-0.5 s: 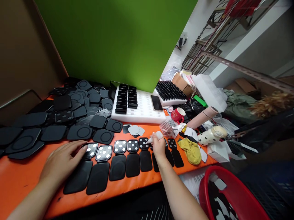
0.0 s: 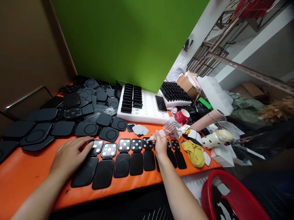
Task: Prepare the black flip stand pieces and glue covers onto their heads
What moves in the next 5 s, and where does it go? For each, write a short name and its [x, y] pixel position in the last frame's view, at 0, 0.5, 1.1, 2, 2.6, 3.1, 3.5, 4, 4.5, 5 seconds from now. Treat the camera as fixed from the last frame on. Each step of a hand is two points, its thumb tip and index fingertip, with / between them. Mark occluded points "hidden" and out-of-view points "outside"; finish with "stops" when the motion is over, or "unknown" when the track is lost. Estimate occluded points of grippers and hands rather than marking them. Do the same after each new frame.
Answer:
small white glue bottle: [158, 134] [151, 136] [141, 135] [128, 136] [122, 136] [110, 135] [107, 131] [134, 130] [148, 128] [159, 126]
left hand: [93, 143]/[93, 139] [92, 143]/[94, 138] [94, 145]/[95, 138] [85, 141]/[90, 135] [83, 141]/[89, 136] [81, 144]/[90, 136] stops
right hand: [157, 131]/[154, 135] [147, 133]/[146, 136] [138, 132]/[135, 135] [124, 133]/[123, 136] [116, 132]/[117, 136] [100, 134]/[102, 136] [98, 130]/[101, 132] [136, 125]/[133, 127] unknown

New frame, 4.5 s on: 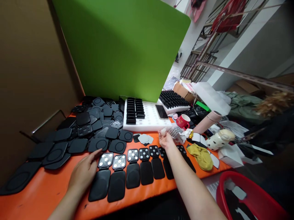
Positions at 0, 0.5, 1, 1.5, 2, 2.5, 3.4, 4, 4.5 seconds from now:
small white glue bottle: [152, 136] [163, 133] stops
glossy square cover: hidden hidden [143, 140] [126, 147] [104, 163] stops
left hand: [95, 159]/[101, 150] [94, 160]/[102, 150] [94, 160]/[101, 150] [100, 165]/[102, 149] [104, 174]/[102, 149] stops

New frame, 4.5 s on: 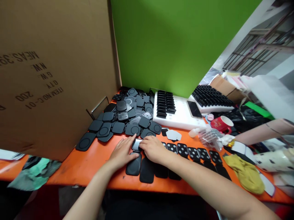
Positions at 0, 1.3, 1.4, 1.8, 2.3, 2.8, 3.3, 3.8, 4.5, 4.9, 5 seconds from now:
glossy square cover: hidden [171, 134] [171, 134] [166, 137] [150, 150] stops
left hand: [138, 154]/[136, 135] [137, 149]/[136, 141] [136, 149]/[136, 142] [149, 171]/[153, 166] [150, 171]/[155, 167] [151, 171]/[155, 167] [151, 170]/[155, 167] [151, 171]/[155, 166] [155, 173]/[160, 165] [163, 173]/[167, 162] [163, 174]/[167, 163]
right hand: [143, 149]/[141, 148] [174, 140]/[173, 136] [173, 140]/[174, 138] [169, 134]/[169, 136] [151, 143]/[152, 147] [151, 143]/[153, 146] [150, 146]/[152, 145] [171, 135]/[168, 135] [174, 139]/[174, 138] stops

